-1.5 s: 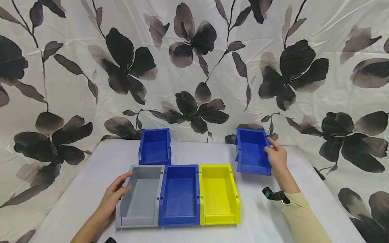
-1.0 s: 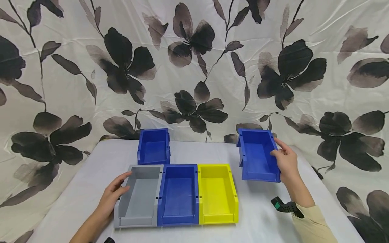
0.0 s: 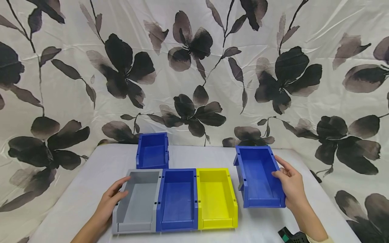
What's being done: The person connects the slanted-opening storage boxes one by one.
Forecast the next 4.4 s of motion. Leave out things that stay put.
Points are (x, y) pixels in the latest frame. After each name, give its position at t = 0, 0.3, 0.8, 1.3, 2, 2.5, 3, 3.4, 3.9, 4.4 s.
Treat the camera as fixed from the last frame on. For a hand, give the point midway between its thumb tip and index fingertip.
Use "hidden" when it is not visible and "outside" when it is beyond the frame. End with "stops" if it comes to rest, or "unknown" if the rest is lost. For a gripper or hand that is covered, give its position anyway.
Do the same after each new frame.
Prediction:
blue plastic storage bin: (260, 177) (258, 180) (255, 183) (250, 183) (250, 184) (252, 186) (252, 186) (249, 187) (247, 188) (246, 187)
right hand: (268, 163) (267, 167) (263, 169) (258, 169) (258, 171) (259, 170) (257, 170) (256, 172) (240, 169) (225, 166)

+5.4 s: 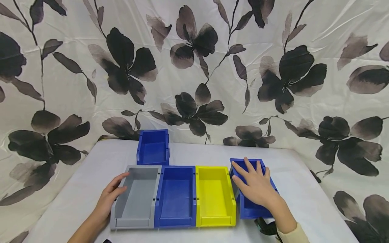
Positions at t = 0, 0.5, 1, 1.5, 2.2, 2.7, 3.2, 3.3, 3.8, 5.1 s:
right hand: (227, 168) (226, 170) (223, 176) (225, 174) (217, 149) (198, 143) (184, 139) (181, 139) (169, 136) (161, 139)

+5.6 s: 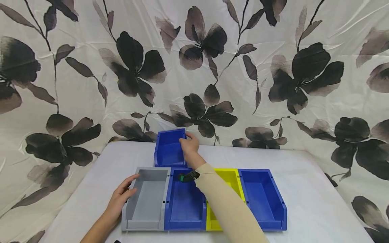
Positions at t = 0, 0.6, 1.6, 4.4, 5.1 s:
blue plastic storage bin: (171, 148) (196, 141) (235, 152) (303, 192) (303, 192)
right hand: (178, 136) (200, 127) (234, 132) (302, 170) (292, 168)

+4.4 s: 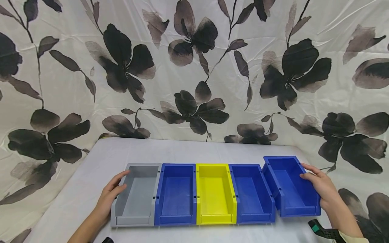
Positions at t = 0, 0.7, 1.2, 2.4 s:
right hand: (291, 165) (282, 164) (266, 164) (259, 170)

